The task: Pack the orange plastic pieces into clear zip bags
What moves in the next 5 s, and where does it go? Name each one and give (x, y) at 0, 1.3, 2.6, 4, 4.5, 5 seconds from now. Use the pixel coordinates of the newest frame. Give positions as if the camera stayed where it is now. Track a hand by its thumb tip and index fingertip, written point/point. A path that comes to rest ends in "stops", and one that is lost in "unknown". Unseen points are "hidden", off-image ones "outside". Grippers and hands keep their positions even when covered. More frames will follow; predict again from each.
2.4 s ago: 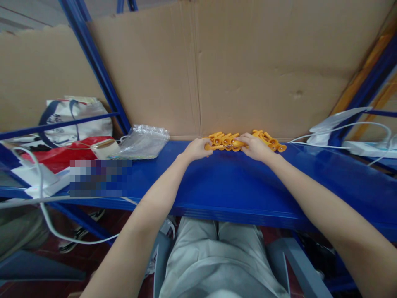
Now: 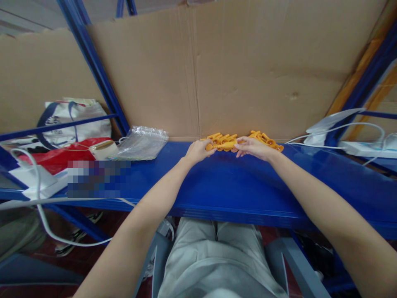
stack of orange plastic pieces: (243, 142) (243, 142) (243, 142) (241, 143) (249, 144) (251, 144)
orange plastic piece: (229, 145) (229, 146) (236, 137) (250, 137) hidden hidden
left hand: (214, 150)/(212, 146) (216, 150)/(212, 146) (212, 144)/(209, 130) (209, 151)/(213, 144) (219, 151)/(221, 147) (195, 147)/(195, 139)
right hand: (233, 146)/(233, 144) (231, 149)/(230, 146) (246, 130)/(245, 133) (247, 143)/(249, 133) (254, 137)/(257, 136) (255, 137)/(258, 133)

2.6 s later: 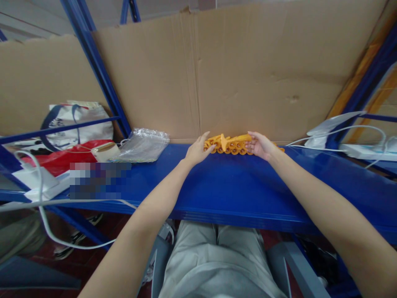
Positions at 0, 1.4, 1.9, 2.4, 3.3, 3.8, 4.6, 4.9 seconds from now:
clear zip bag: hidden hidden hidden hidden hidden (162, 138) (186, 153) (186, 153)
stack of orange plastic pieces: (243, 147) (242, 145) (250, 146) (252, 146) stops
orange plastic piece: (236, 140) (251, 140) hidden hidden hidden hidden hidden hidden
orange plastic piece: hidden hidden hidden hidden hidden hidden (244, 131) (231, 136)
left hand: (213, 147)/(209, 133) (210, 153)/(214, 146) (219, 153)/(222, 149) (196, 149)/(196, 141) unknown
right hand: (246, 132)/(245, 136) (248, 145)/(249, 136) (255, 140)/(257, 138) (256, 140)/(259, 136) (242, 150)/(242, 145) (243, 150)/(241, 144) (249, 139)/(246, 129) (239, 143)/(235, 134)

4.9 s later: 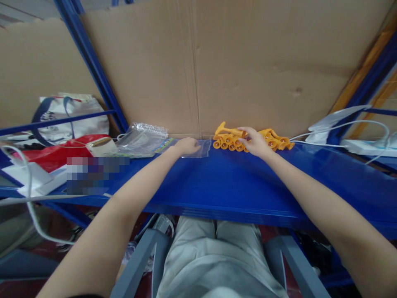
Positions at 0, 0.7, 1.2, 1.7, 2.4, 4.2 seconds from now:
clear zip bag: (184, 148) (182, 147) (181, 147) (196, 153) (202, 150) (193, 150)
orange plastic piece: (231, 131) (221, 146) (216, 150) (219, 148) (208, 148) (188, 153)
left hand: (200, 147)/(195, 149) (203, 153)/(197, 153) (208, 151)/(205, 150) (215, 140)/(212, 144) (187, 138)/(189, 139) (176, 149)/(176, 141)
right hand: (238, 139)/(235, 129) (229, 150)/(223, 142) (218, 155)/(214, 148) (213, 154)/(212, 145) (217, 156)/(219, 148) (236, 142)/(235, 144)

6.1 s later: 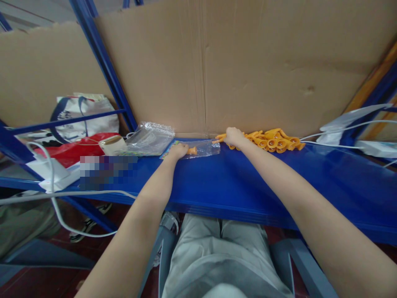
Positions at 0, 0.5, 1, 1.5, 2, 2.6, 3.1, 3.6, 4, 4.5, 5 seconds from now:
clear zip bag: (192, 150) (192, 149) (192, 150) (195, 154) (196, 152) (207, 156) (204, 153) (203, 149) (196, 147) (196, 151) (198, 151)
orange plastic piece: (190, 151) (190, 152) (190, 153) (183, 158) (185, 158) (191, 159) (194, 159) (194, 156) (189, 155) stops
orange plastic piece: (227, 137) (234, 133) (222, 147) (208, 152) (205, 148) (205, 151) (204, 150) (199, 149) (191, 147) (194, 147) (194, 148)
orange plastic piece: hidden hidden hidden hidden hidden hidden hidden hidden hidden (221, 136) (230, 122)
left hand: (186, 144)/(185, 147) (187, 146)/(190, 145) (187, 148)/(191, 145) (192, 157)/(195, 145) (192, 145)/(192, 141) (200, 142)/(202, 140) (200, 144)/(203, 144) (191, 153)/(196, 143) (184, 150)/(184, 144) (188, 145)/(189, 146) (190, 145)/(190, 144)
right hand: (220, 140)/(222, 137) (238, 133)/(238, 129) (226, 146)/(227, 142) (215, 156)/(215, 150) (210, 155)/(211, 146) (213, 157)/(210, 151) (210, 153)/(207, 150) (231, 134)/(224, 134) (226, 147)/(218, 144) (223, 139)/(219, 135) (223, 125)/(224, 120)

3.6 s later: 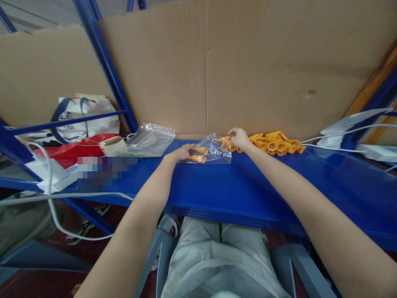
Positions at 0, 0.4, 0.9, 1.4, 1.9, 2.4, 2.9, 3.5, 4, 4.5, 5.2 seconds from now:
orange plastic piece: (199, 151) (191, 148) (194, 149) (195, 149) (199, 151) hidden hidden hidden hidden hidden hidden
orange plastic piece: hidden hidden (222, 138) (231, 124) (218, 150) (208, 150) (207, 150) (207, 150) (206, 150) (201, 147) (205, 149)
orange plastic piece: hidden hidden hidden hidden hidden hidden hidden hidden hidden (220, 147) (234, 125)
left hand: (191, 155)/(196, 145) (184, 152)/(184, 146) (188, 147)/(190, 147) (190, 147)/(191, 145) (195, 149)/(196, 146) (196, 150)/(200, 149) (196, 147)/(195, 144) (196, 147)/(198, 142) (196, 147)/(198, 144) (190, 145)/(193, 143) (195, 147)/(197, 144)
right hand: (231, 136)/(225, 136) (227, 149)/(218, 146) (224, 141)/(220, 138) (224, 128)/(225, 123) (220, 156)/(217, 154) (212, 153)/(211, 152) unknown

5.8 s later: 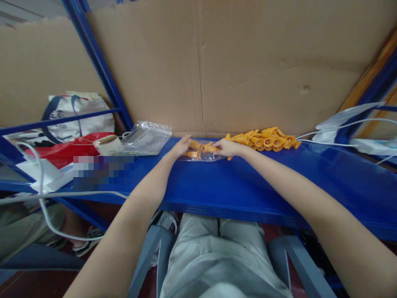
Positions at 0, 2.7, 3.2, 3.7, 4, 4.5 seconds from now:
orange plastic piece: (211, 149) (206, 150) (204, 148) stops
orange plastic piece: hidden hidden (229, 140) (230, 143) (233, 141) (244, 131)
right hand: (216, 154)/(213, 156) (214, 155)/(212, 154) (233, 141)/(228, 138) (234, 147)/(231, 142) (233, 142)/(232, 136) (240, 127)/(245, 123)

